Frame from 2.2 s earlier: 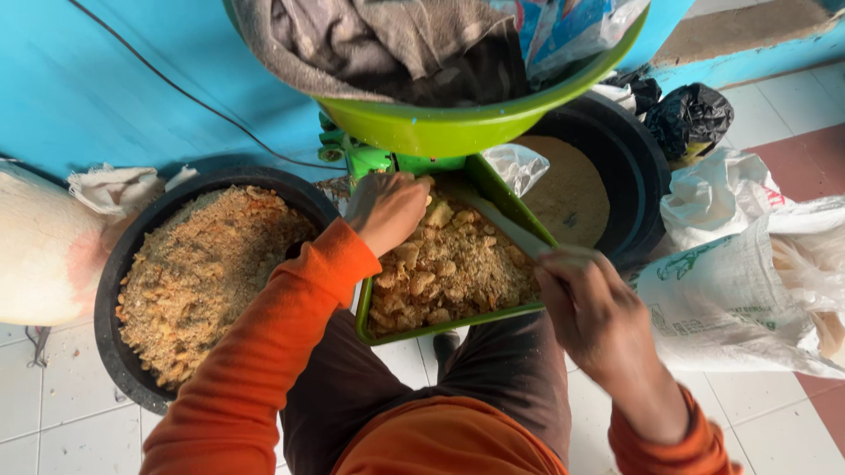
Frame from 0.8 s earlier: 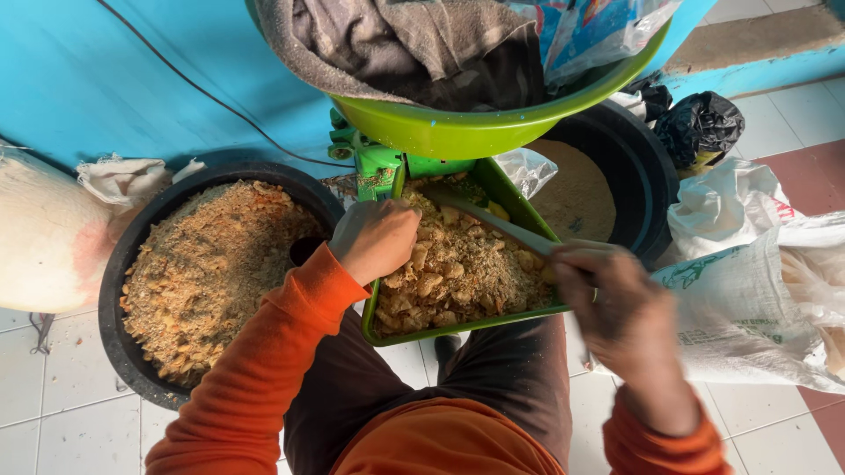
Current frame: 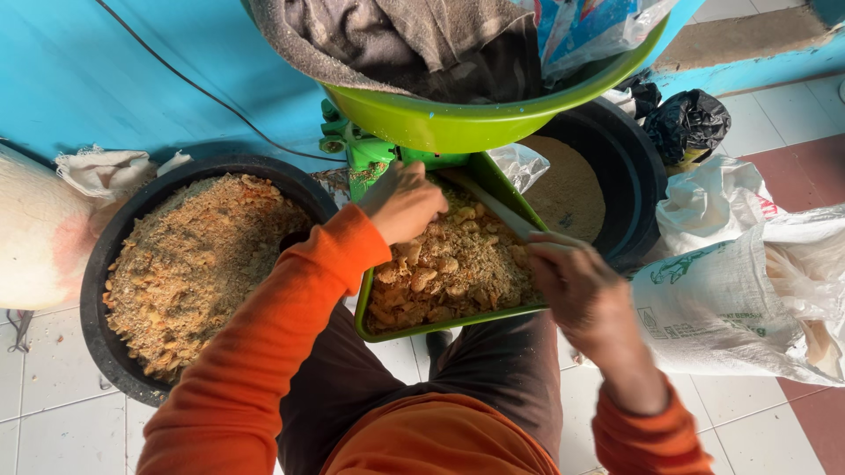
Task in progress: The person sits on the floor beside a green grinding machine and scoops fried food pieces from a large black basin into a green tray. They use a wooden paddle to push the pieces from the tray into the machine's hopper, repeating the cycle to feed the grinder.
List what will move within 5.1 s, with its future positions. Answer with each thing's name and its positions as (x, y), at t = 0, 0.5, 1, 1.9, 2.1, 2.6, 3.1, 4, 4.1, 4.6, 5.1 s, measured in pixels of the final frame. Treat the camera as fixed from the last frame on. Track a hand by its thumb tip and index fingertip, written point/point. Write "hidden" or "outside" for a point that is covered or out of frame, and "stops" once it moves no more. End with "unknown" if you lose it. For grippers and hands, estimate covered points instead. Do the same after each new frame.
wooden paddle: (522, 227) (536, 236) (501, 229) (509, 253) (489, 243) (534, 242) (527, 243) (496, 250) (483, 240) (526, 235) (578, 248)
left hand: (421, 212)/(431, 211) (425, 182)/(420, 194) (378, 238)/(389, 233) (391, 229)/(393, 225) (394, 228)/(394, 223) (416, 206)/(410, 200) (422, 208)/(421, 212) (425, 247)/(422, 232) (425, 247)/(423, 233) (428, 236)/(431, 233) (430, 235)/(434, 236)
right hand: (534, 261)/(537, 248) (558, 273)/(567, 266) (512, 265)/(519, 256) (528, 286)/(540, 276) (513, 291)/(521, 281) (563, 283)/(571, 274) (558, 279)/(572, 270) (525, 282)/(539, 276) (497, 283)/(505, 278) (556, 275)/(566, 263) (642, 287)/(652, 266)

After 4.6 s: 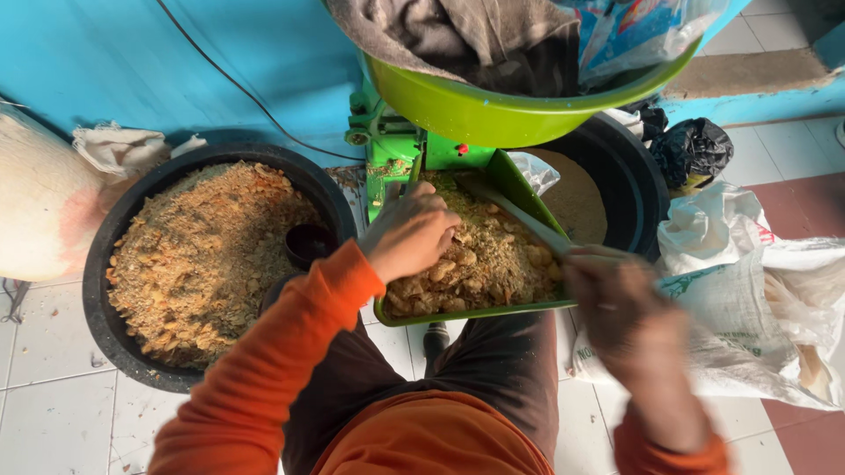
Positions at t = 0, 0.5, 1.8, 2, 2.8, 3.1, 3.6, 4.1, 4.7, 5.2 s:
wooden paddle: (544, 234) (592, 247) (590, 249) (601, 257) (578, 223) (551, 216) (544, 193) (556, 188) (556, 185) (551, 190)
left hand: (444, 232)/(446, 229) (446, 231)/(449, 232) (440, 189)/(461, 179) (454, 197)/(481, 192) (460, 214)/(482, 204) (418, 195)/(424, 179) (371, 264)/(375, 239) (335, 301)/(337, 281) (319, 305)/(320, 285) (308, 285)/(311, 274)
right hand: (570, 273)/(581, 263) (655, 287)/(667, 267) (686, 303)/(705, 305) (698, 317)/(720, 321) (683, 248)/(686, 253) (647, 238)/(652, 237) (630, 199)/(635, 190) (650, 192)/(649, 183) (635, 183)/(653, 161) (762, 249)/(747, 228)

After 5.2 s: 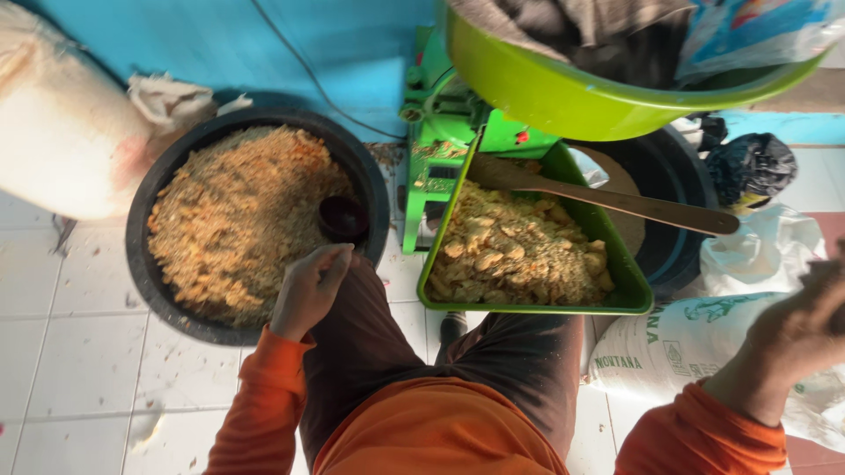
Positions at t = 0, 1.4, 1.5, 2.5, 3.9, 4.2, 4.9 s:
small dark bowl with red inside: (342, 218) (342, 218) (342, 218) (319, 198) (300, 159) (316, 189) (275, 192)
left hand: (346, 257)/(349, 246) (284, 246)/(291, 254) (273, 249)/(270, 248) (257, 235)/(261, 236) (269, 233)/(277, 236) (265, 228)/(278, 231) (228, 230)/(234, 230)
right hand: (835, 282)/(820, 257) (354, 256)/(359, 249) (352, 260)/(359, 254) (324, 195)/(340, 188) (314, 185)/(284, 161) (329, 208)/(319, 178) (291, 212)/(282, 173)

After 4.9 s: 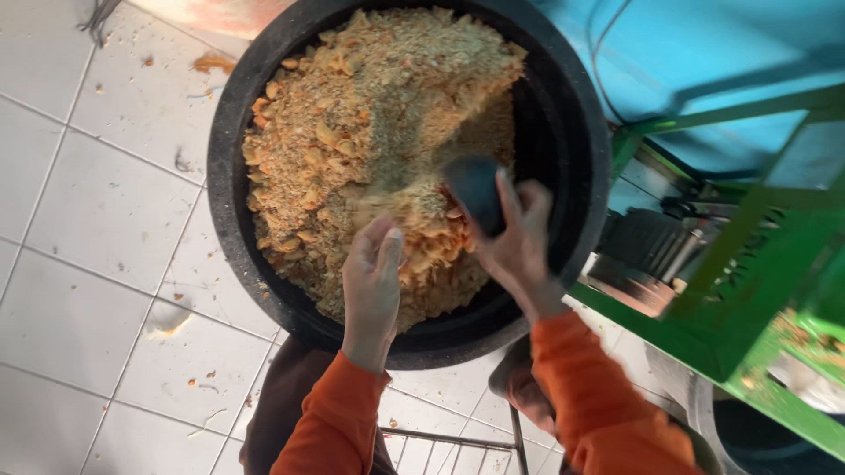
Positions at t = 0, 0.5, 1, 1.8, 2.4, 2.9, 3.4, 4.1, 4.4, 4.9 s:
small dark bowl with red inside: (478, 195) (487, 176) (462, 211) (473, 187) (473, 191) (479, 206) (486, 255) (428, 146) (405, 116) (503, 142)
left hand: (393, 235)/(389, 218) (389, 244)/(397, 231) (380, 227)/(384, 215) (386, 235)/(391, 222) (379, 230)/(380, 215) (374, 226)/(380, 212) (344, 223)/(350, 211) (315, 210)/(322, 196) (322, 211)/(327, 197) (336, 222)/(338, 208)
right hand: (471, 217)/(504, 170) (496, 202)/(497, 155) (446, 226)/(487, 189) (479, 216)/(476, 168) (466, 216)/(475, 177) (483, 222)/(476, 192) (492, 249)/(495, 221) (416, 158)/(456, 117) (397, 134)/(427, 96) (492, 163)/(506, 118)

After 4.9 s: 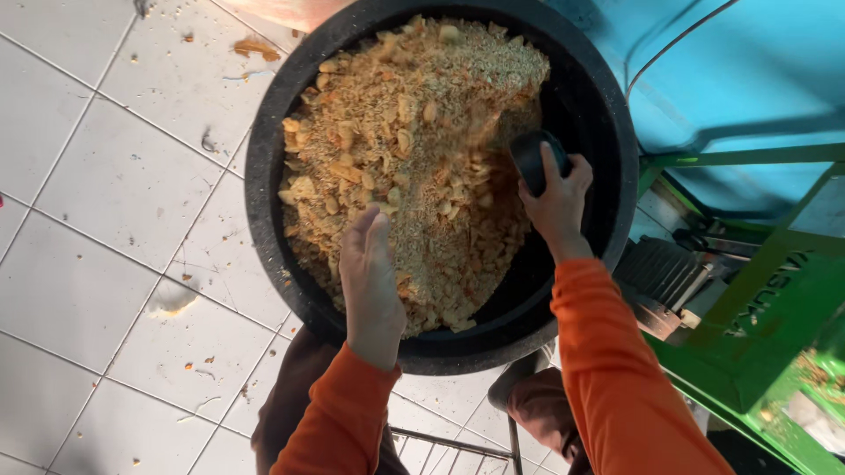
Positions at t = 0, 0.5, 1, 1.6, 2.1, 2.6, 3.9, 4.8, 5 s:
small dark bowl with red inside: (539, 161) (503, 213) (483, 254) (511, 217) (498, 267) (493, 227) (358, 307) (380, 322) (380, 322)
left hand: (377, 221)/(376, 207) (399, 226)/(397, 210) (392, 221)/(389, 208) (397, 225)/(392, 211) (361, 206)/(358, 196) (330, 203)/(339, 191) (384, 325)/(416, 301) outside outside
right hand: (520, 180)/(543, 138) (501, 231)/(499, 184) (477, 275)/(509, 234) (522, 245)/(517, 200) (495, 274)/(534, 241) (474, 252)/(510, 224) (439, 401)/(452, 353) outside outside

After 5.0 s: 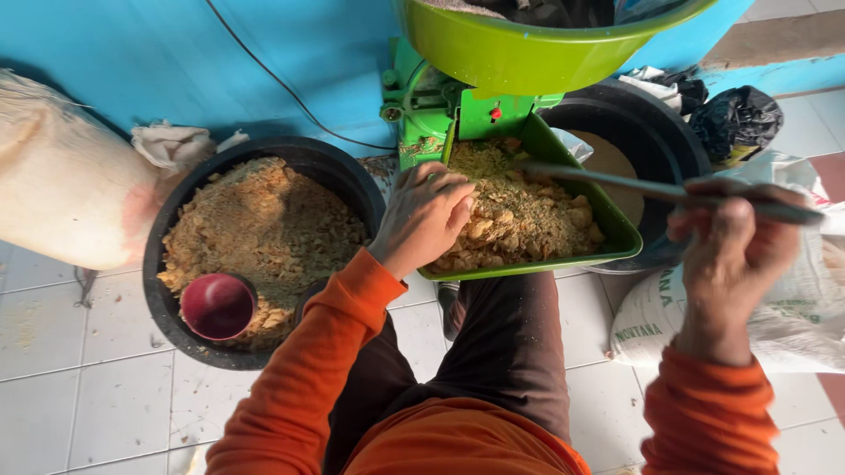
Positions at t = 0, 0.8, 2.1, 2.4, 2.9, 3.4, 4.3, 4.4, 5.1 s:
wooden paddle: (654, 189) (585, 196) (617, 196) (555, 188) (536, 186) (600, 180) (574, 188) (561, 181) (600, 184)
left hand: (464, 205)/(469, 189) (475, 220)/(476, 204) (463, 150)/(464, 166) (479, 200)/(465, 196) (465, 213)/(464, 207) (462, 207)/(458, 208) (465, 187)/(447, 201) (473, 188)/(444, 208) (473, 212)/(464, 203)
right hand: (732, 204)/(734, 198) (612, 221)/(649, 224) (652, 234)/(695, 233) (557, 216)/(585, 209) (545, 221)/(566, 212) (640, 219)/(676, 216) (594, 225)/(629, 220) (578, 218)/(607, 209) (647, 229)/(675, 226)

